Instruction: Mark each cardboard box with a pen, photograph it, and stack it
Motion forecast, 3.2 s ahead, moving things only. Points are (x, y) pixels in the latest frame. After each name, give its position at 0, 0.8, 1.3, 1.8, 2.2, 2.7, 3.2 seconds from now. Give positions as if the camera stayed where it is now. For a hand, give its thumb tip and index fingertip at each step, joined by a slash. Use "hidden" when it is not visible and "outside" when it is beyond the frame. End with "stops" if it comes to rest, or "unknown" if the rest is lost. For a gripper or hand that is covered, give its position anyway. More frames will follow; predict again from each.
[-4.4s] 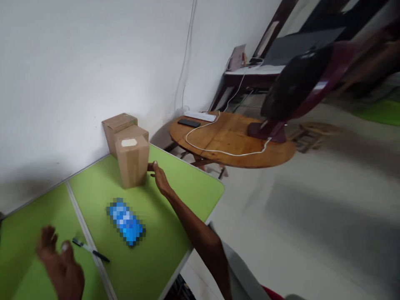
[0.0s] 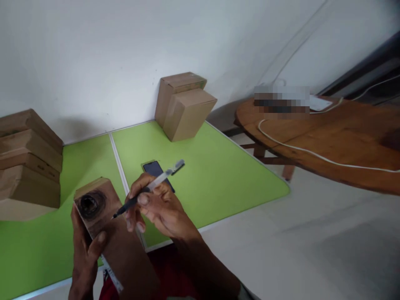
tall cardboard box with white label: (116, 242) (119, 241) (100, 247) (102, 241) (103, 239) (100, 240) (102, 258)
black and grey pen: (150, 187) (150, 201) (119, 172) (127, 192) stops
smartphone: (156, 173) (156, 173) (156, 173) (156, 173) (156, 182) hidden (91, 264)
left hand: (101, 226)/(83, 199) (109, 227)/(83, 197) (84, 228)/(73, 208) (85, 225)/(75, 208) (87, 225)/(77, 206) (93, 223)/(80, 199) (92, 225)/(83, 205)
right hand: (136, 199)/(130, 200) (119, 207)/(121, 212) (125, 179)/(127, 180) (148, 188)/(155, 179) (153, 190)/(157, 184) (117, 256)/(112, 209) (113, 267)/(105, 225)

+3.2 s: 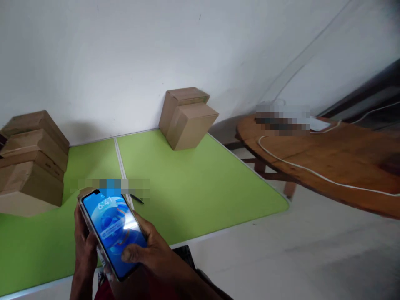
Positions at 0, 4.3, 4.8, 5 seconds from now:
tall cardboard box with white label: (102, 254) hidden hidden (36, 209)
plain brown cardboard box: (194, 125) (194, 125) (179, 121) (167, 146)
smartphone: (115, 231) (165, 183) stops
left hand: (96, 221)/(87, 202) (165, 119)/(157, 116) (167, 163)/(159, 127) (158, 194)/(170, 168)
right hand: (117, 257)/(109, 221) (195, 132)/(191, 128) (203, 126)/(178, 128) (189, 137)/(164, 150)

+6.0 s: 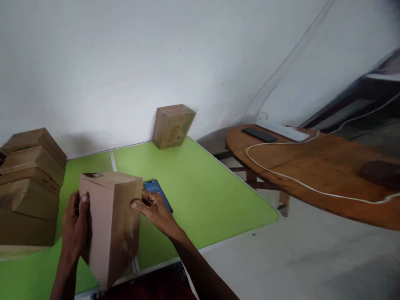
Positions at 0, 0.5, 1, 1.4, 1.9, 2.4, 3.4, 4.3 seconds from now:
plain brown cardboard box: (111, 223) (109, 224) (110, 241) (106, 234) (102, 235) (99, 236) (110, 236) (101, 236)
black and grey pen: hidden hidden hidden hidden (123, 203) (121, 204) (143, 209) (133, 201)
left hand: (87, 193)/(88, 190) (98, 212)/(88, 190) (89, 214)/(86, 199) (99, 215)/(84, 195) unknown
right hand: (128, 201)/(135, 209) (122, 246)/(119, 214) (93, 214)/(105, 198) (92, 210)/(104, 188) (159, 203)/(168, 193) (126, 212)/(126, 210) (114, 214)/(110, 218) (136, 208)/(139, 206)

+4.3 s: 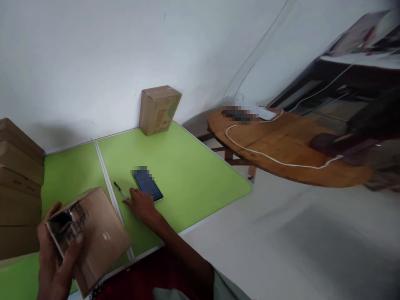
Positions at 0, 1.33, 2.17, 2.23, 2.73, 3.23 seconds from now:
plain brown cardboard box: (89, 239) hidden (85, 248) (84, 248) (93, 246) (88, 215)
smartphone: (148, 184) (81, 272) (136, 185) (137, 181) (141, 186) (141, 186)
right hand: (127, 200)/(130, 198) outside/(75, 248) (138, 186)/(129, 186) (137, 181)/(132, 184) (143, 186)/(145, 186) (98, 242)/(99, 211)

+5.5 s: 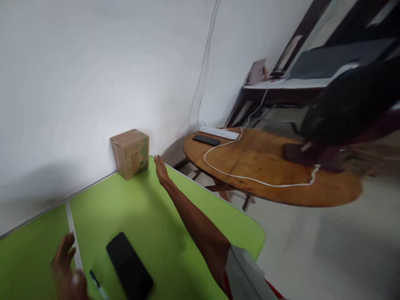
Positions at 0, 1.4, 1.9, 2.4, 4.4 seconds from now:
cardboard box with green print: (131, 153) hidden outside outside hidden
black and grey pen: (100, 287) hidden hidden hidden (123, 253)

